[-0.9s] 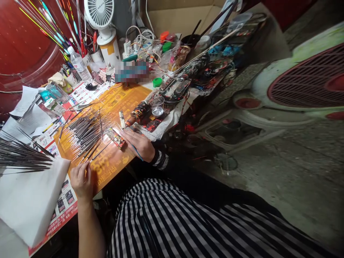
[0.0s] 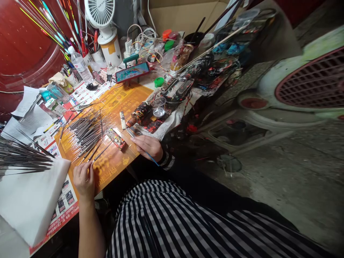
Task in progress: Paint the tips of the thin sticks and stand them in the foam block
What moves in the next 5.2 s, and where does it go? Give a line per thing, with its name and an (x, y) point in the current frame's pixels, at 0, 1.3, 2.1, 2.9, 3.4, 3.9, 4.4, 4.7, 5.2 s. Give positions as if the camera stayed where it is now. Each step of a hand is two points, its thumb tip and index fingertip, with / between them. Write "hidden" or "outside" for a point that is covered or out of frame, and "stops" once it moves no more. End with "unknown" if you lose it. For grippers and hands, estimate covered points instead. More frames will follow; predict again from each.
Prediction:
blue-handled paintbrush: (144, 151) (134, 164) (133, 163) (132, 163) (132, 163) (132, 163) (133, 164) (125, 177) (117, 183)
right hand: (137, 147)/(131, 139) (127, 159)/(120, 155) (126, 159)/(118, 155) (127, 158)/(118, 154) (126, 159)/(118, 155) (126, 160)/(118, 155) (126, 160)/(118, 156) (120, 172)/(111, 169) (114, 179)/(104, 177)

